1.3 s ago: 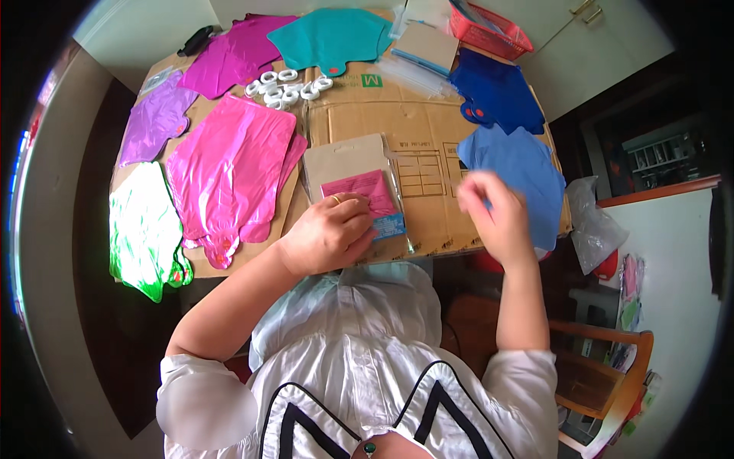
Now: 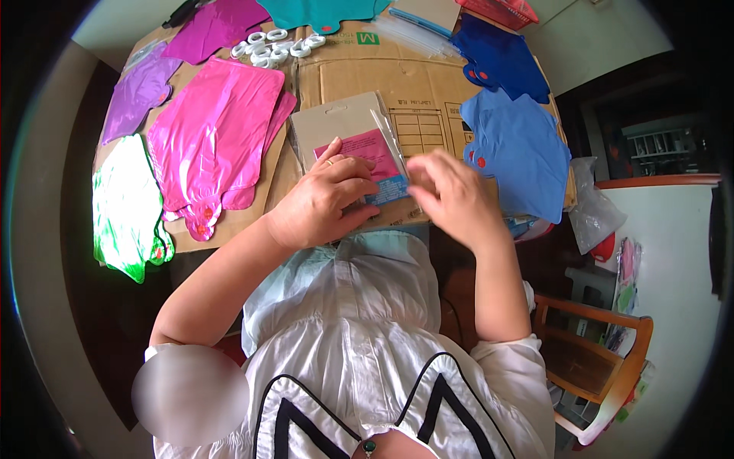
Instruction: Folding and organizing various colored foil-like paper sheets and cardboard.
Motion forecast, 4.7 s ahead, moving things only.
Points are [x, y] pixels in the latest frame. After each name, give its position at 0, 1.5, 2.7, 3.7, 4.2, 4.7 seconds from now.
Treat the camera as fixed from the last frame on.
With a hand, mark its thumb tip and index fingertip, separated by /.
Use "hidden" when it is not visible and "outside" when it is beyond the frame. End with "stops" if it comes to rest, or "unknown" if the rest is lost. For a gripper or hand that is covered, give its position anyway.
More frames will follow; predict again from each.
clear packet with cardboard backing and folded pink foil: [350, 155] [362, 163] [361, 167] [360, 168] [361, 174] [357, 159]
left hand: [367, 209]/[376, 188] [362, 214]/[395, 198] [364, 211]/[396, 197] [359, 226]/[378, 213] [332, 234]/[330, 231] [392, 254]/[416, 210]
right hand: [415, 196]/[415, 167] [424, 245]/[431, 241] [442, 265]/[445, 257] [462, 254]/[468, 243] [406, 226]/[420, 219] [409, 201]/[427, 187]

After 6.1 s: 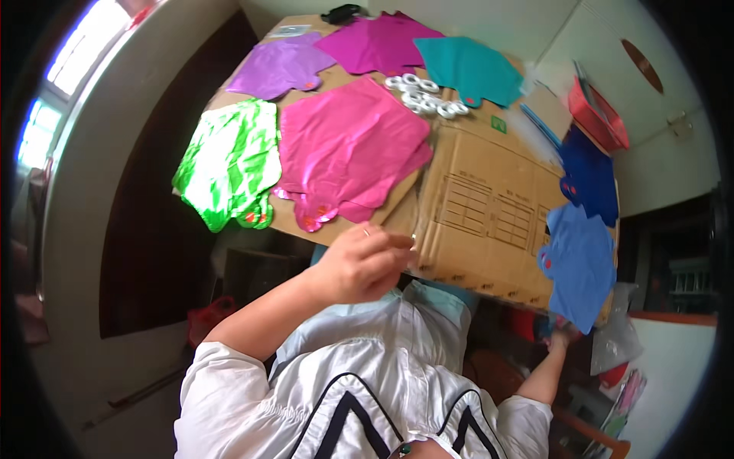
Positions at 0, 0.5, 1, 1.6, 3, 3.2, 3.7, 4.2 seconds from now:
pink foil sheet: [347, 147] [347, 147] [346, 139] [347, 134] [479, 177] [511, 168] [506, 190] [478, 179]
left hand: [391, 260]/[411, 253] [316, 226]/[322, 204] [316, 231]/[327, 211] [320, 202]/[322, 195] [333, 183]/[339, 125] [333, 164]/[330, 126] [303, 189]/[308, 160] [373, 230]/[387, 206]
right hand: [560, 321]/[567, 316] [515, 240]/[518, 230] [350, 219]/[342, 203] [339, 207]/[348, 198] [462, 246]/[472, 237] [509, 204]/[513, 209] [475, 268]/[486, 249] [454, 235]/[465, 199]

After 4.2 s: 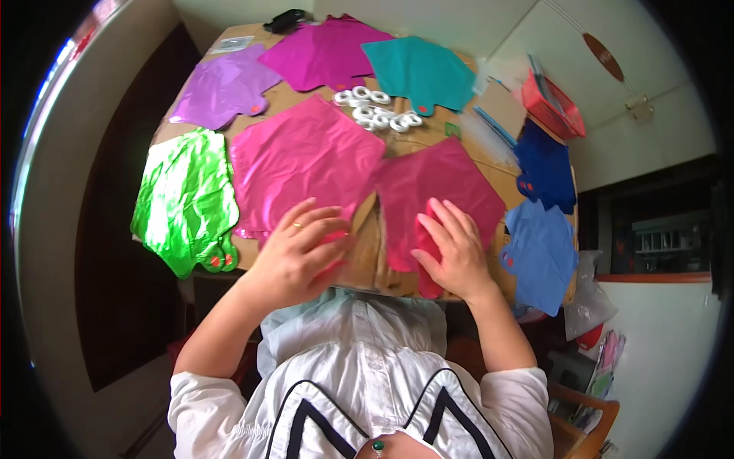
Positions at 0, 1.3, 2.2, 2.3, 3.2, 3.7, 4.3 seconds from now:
pink foil sheet: [438, 197] [438, 226] stops
bunch of colored foil sheets with green top sheet: [186, 201] [168, 199] [165, 187] [167, 187] [197, 89] [234, 12] [219, 76]
left hand: [340, 262]/[353, 240] [215, 259]/[215, 249] [221, 261]/[208, 232] [220, 268]/[202, 238] [211, 235]/[203, 211] [233, 128]/[232, 116] [253, 106]/[253, 103]
right hand: [417, 250]/[426, 216] [238, 242]/[226, 236] [217, 206]/[224, 198] [210, 209]/[218, 202] [222, 53]/[236, 54] [270, 48]/[248, 50] [266, 87]/[262, 88]

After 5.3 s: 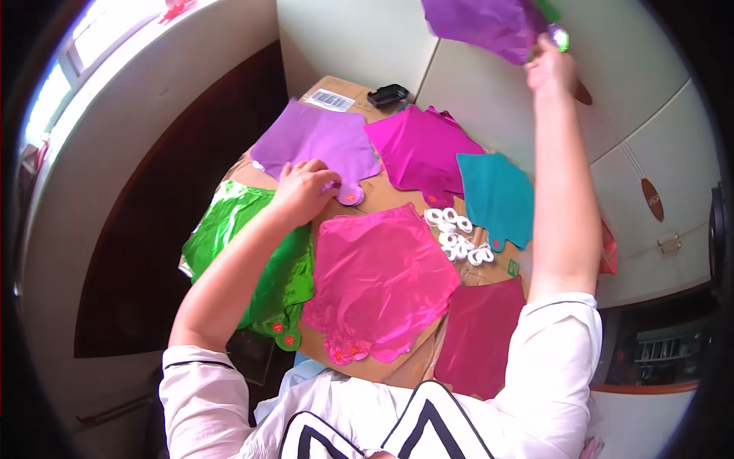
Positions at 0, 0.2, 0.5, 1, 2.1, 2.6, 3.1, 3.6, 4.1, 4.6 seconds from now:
bunch of colored foil sheets with green top sheet: [499, 21] [502, 42] [452, 133] [442, 140] [537, 94] [563, 157] [509, 184] stops
left hand: [335, 192]/[338, 183] [391, 190]/[400, 176] [417, 201]/[427, 195] [434, 189]/[429, 183] [424, 189]/[432, 185] [475, 238]/[487, 235] [493, 226]/[489, 220] [493, 226]/[490, 213] [496, 237]/[511, 208] [488, 238]/[492, 225]
right hand: [538, 33]/[534, 41] [533, 82]/[535, 90] [452, 172]/[450, 166] [445, 184]/[442, 183] [589, 102]/[587, 100] [560, 196]/[558, 180] [508, 230]/[506, 220] [509, 220]/[512, 210] [505, 221]/[508, 212] [505, 221]/[504, 216]

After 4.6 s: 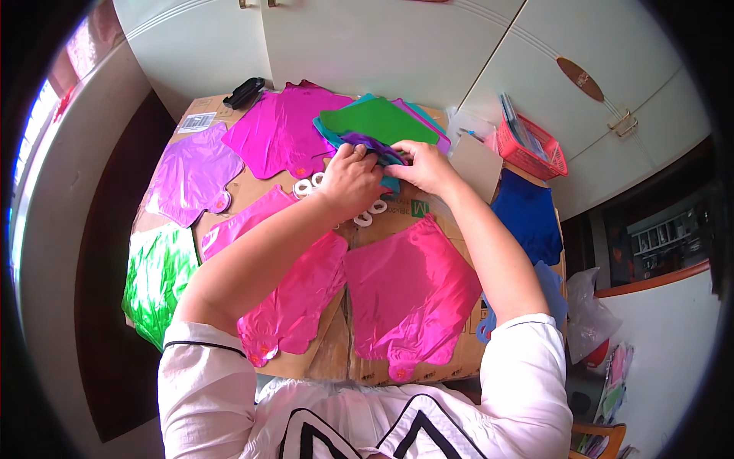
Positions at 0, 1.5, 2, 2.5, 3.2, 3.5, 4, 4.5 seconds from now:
bunch of colored foil sheets with green top sheet: [378, 122] [540, 205] [536, 204] [535, 206] [596, 306] [545, 296] [541, 305] [541, 301]
left hand: [380, 187]/[377, 172] [482, 246]/[498, 243] [504, 239]/[501, 225] [506, 240]/[514, 235] [476, 329]/[494, 327] [470, 330]/[484, 327] [466, 333]/[484, 328] [480, 334]/[483, 334]
right hand: [389, 161]/[391, 157] [530, 230]/[530, 230] [524, 235]/[525, 231] [526, 230]/[528, 232] [561, 335]/[570, 323] [523, 332]/[528, 325] [512, 338]/[519, 333] [516, 336]/[522, 327]

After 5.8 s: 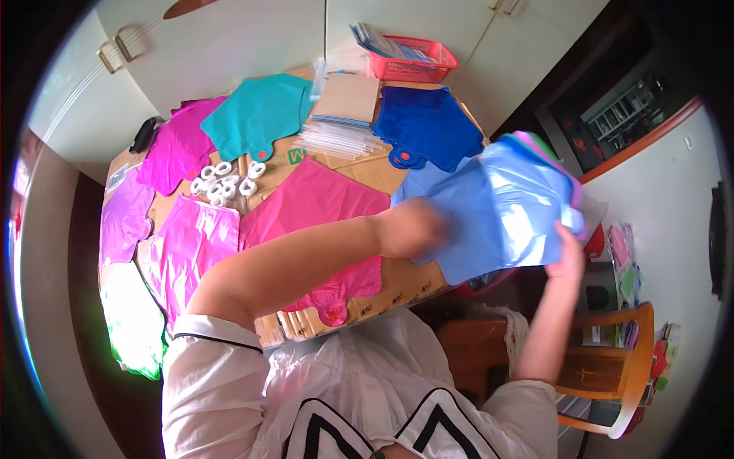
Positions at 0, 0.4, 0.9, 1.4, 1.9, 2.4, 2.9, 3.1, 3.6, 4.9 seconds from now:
bunch of colored foil sheets with green top sheet: [522, 201] [635, 203] [309, 232] [303, 245] [291, 296] [307, 292] [322, 270] [319, 269] [333, 284] [344, 280]
left hand: [422, 248]/[442, 243] [437, 242]/[451, 240] [355, 373]/[371, 368] [323, 336]/[344, 328] [298, 353]/[345, 329] [328, 360]/[361, 339] [354, 338]/[368, 336] [350, 339]/[360, 334] [355, 353]/[361, 345] [368, 338]/[373, 346]
right hand: [558, 219]/[554, 211] [652, 189]/[650, 191] [344, 285]/[335, 277] [353, 295]/[339, 285] [348, 362]/[342, 335] [350, 386]/[336, 339] [385, 328]/[390, 329] [378, 336]/[373, 321] [383, 325]/[374, 310] [317, 200]/[325, 202]

